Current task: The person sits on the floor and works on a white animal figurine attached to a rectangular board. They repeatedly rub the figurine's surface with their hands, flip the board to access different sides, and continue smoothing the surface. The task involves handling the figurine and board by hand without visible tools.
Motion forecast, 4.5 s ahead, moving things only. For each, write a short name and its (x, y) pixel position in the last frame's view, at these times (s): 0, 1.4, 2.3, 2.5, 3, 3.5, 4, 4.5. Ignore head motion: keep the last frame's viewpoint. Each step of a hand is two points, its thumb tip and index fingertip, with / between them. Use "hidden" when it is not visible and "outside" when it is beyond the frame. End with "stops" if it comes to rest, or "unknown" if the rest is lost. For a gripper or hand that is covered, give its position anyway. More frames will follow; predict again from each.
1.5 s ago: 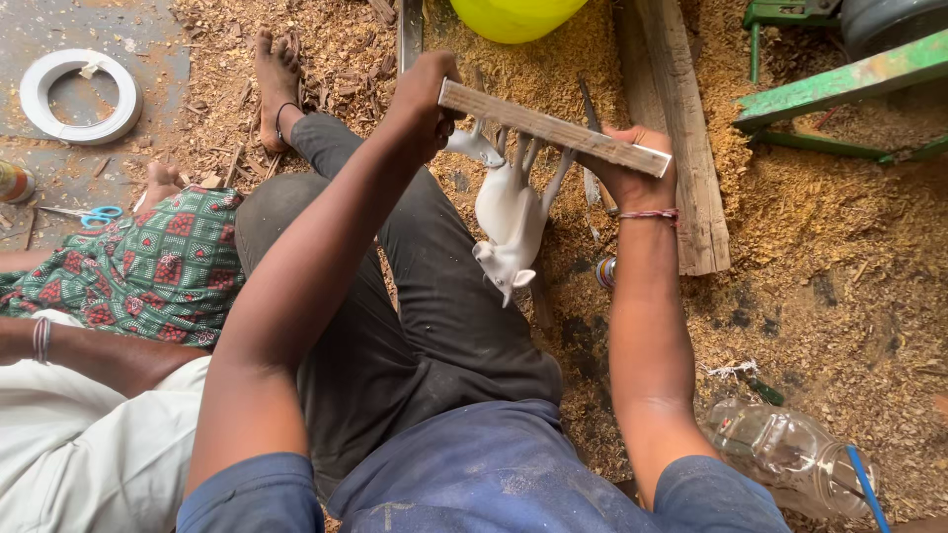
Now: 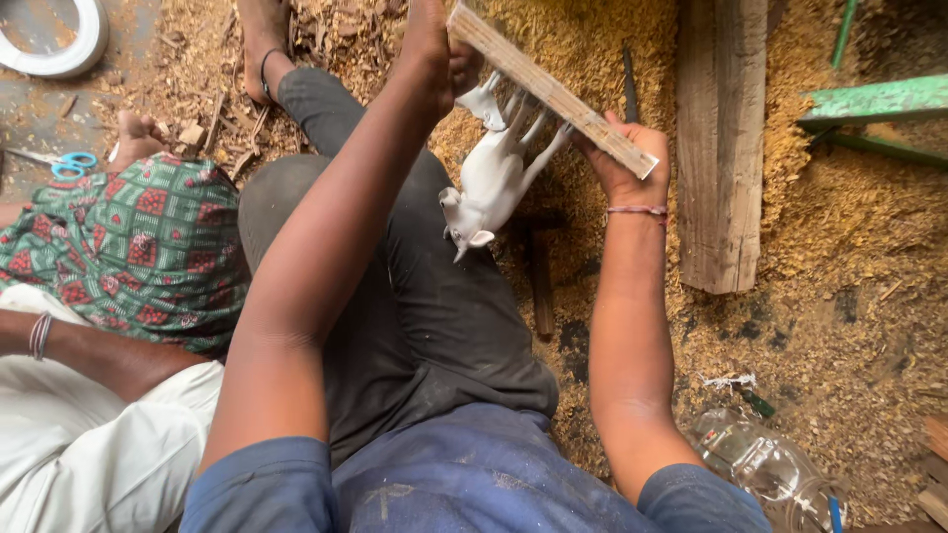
white cow and calf figurine on board: (526, 130) (554, 105) (588, 112) (582, 114) (562, 131) stops
hammer with wooden handle: (541, 266) (541, 266) (503, 232) (492, 224) (494, 228) hidden hidden hidden
left hand: outside/(472, 32) (507, 146)/(485, 134) (549, 117)/(530, 103) (540, 124)/(525, 108) (511, 151)/(497, 134) (510, 158)/(496, 142) (506, 162)/(493, 146) (506, 165)/(491, 145)
right hand: (616, 131)/(605, 113) (682, 99)/(631, 86) (508, 253)/(526, 229) (498, 233)/(512, 209) (495, 227)/(507, 216) (491, 221)/(511, 202) (482, 217)/(515, 188) (484, 214)/(516, 184)

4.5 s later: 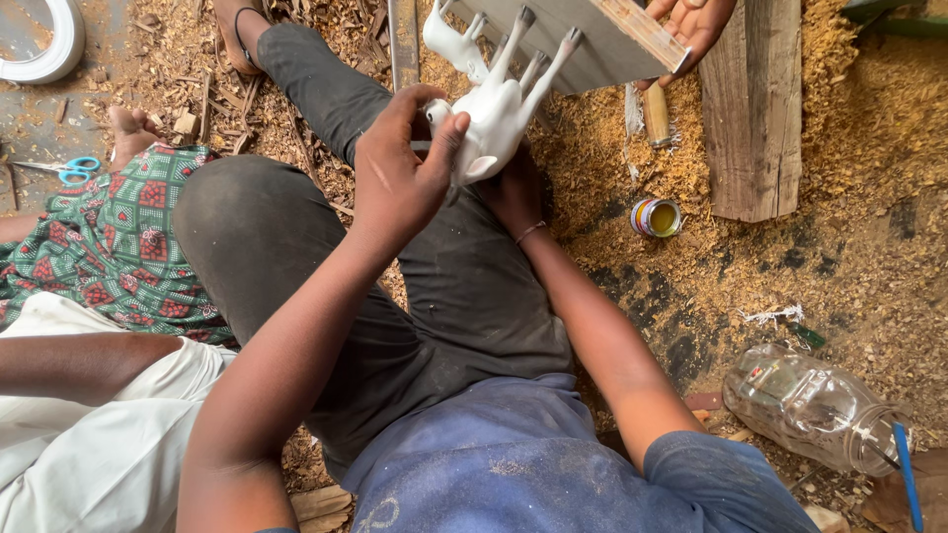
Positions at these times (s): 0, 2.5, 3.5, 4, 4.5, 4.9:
white cow and calf figurine on board: (530, 67) (532, 31) (532, 31) (532, 31) (532, 31) (549, 47)
left hand: (459, 118)/(440, 96) outside outside unknown
right hand: (468, 172)/(499, 133) (491, 230)/(493, 196) (594, 234)/(600, 218) (588, 276)/(605, 246) (657, 224)/(685, 204) (664, 218)/(682, 203)

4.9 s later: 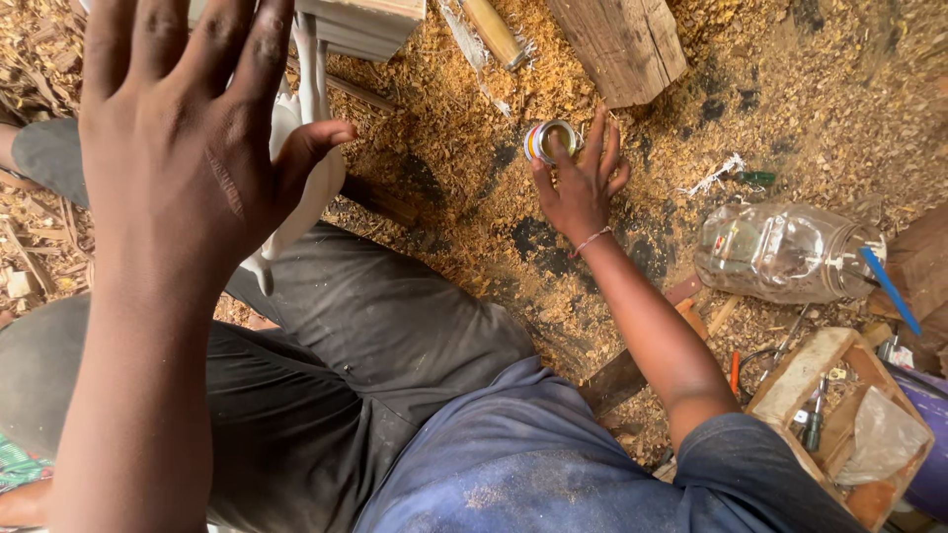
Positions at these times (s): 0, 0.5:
left hand: (316, 142)/(255, 5) (283, 146)/(217, 22)
right hand: (539, 160)/(552, 133) (612, 146)/(592, 149)

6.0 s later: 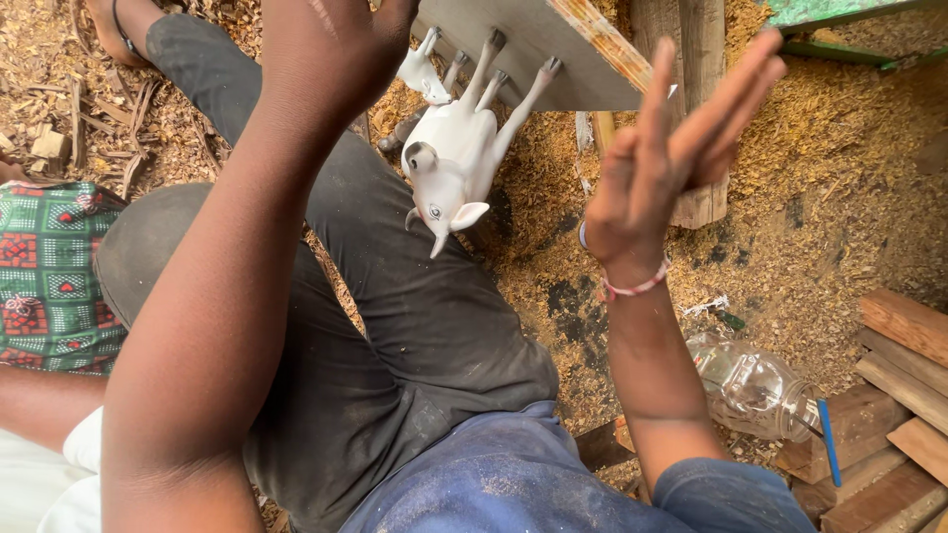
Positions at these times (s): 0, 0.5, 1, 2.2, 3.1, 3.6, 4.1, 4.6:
white cow and calf figurine on board: hidden hidden (474, 83) (476, 83) (467, 68) (471, 79) (490, 83) (494, 82)
right hand: (639, 145)/(662, 54) (588, 86)/outside (522, 84)/(532, 12) (473, 56)/outside (552, 66)/outside (496, 74)/(508, 11) (522, 123)/(572, 39) (603, 160)/(645, 93)

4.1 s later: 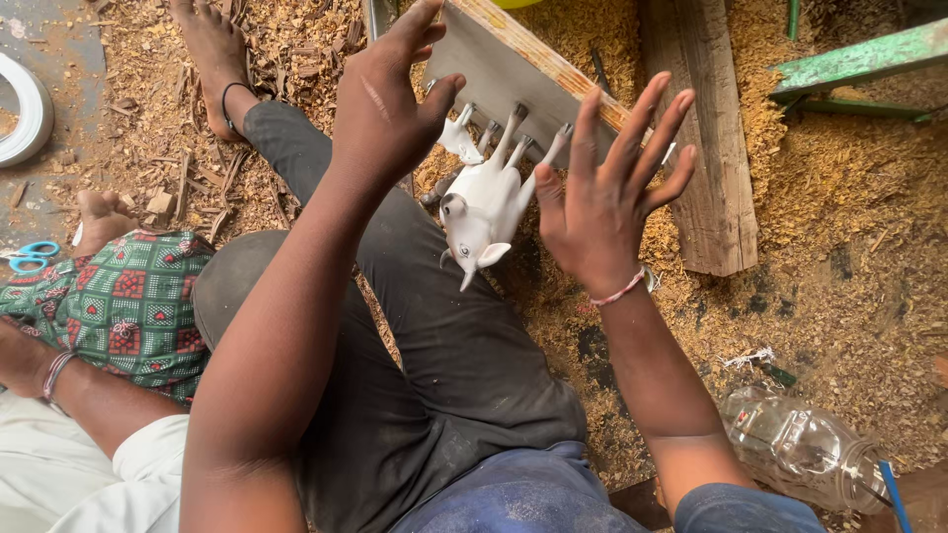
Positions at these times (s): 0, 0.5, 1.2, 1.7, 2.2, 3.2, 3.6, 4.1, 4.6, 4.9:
white cow and calf figurine on board: (518, 130) (522, 130) (538, 122) (535, 125) (535, 127) (535, 127) (536, 128) (532, 131) stops
left hand: (457, 81)/outside (452, 78)/outside (453, 77)/(446, 6) (451, 74)/(437, 27) (454, 73)/(438, 38) (449, 74)/(435, 46) (450, 74)/(435, 50) (446, 76)/(433, 54) (447, 79)/(432, 53) (445, 78)/(429, 43)
right hand: (548, 164)/(594, 91) (622, 196)/(662, 135) (732, 138)/(680, 144) (675, 178)/(683, 147) (689, 189)/(709, 164) (683, 185)/(685, 157) (708, 171)/(692, 152) (679, 182)/(678, 141) (591, 142)/(608, 83) (598, 159)/(588, 112)

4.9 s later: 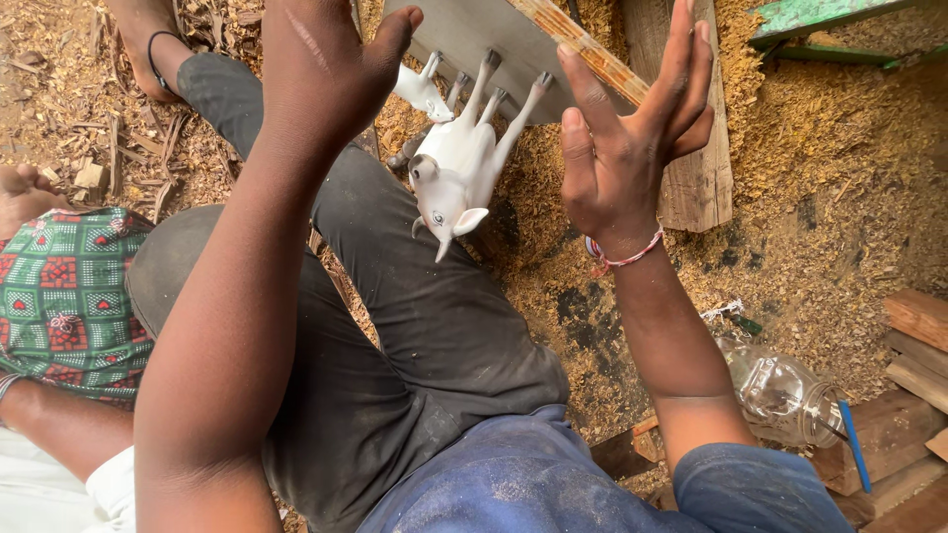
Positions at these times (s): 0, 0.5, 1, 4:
right hand: (572, 115)/(559, 62) (627, 111)/(601, 70) (655, 103)/(615, 69) (755, 249)/(729, 227)

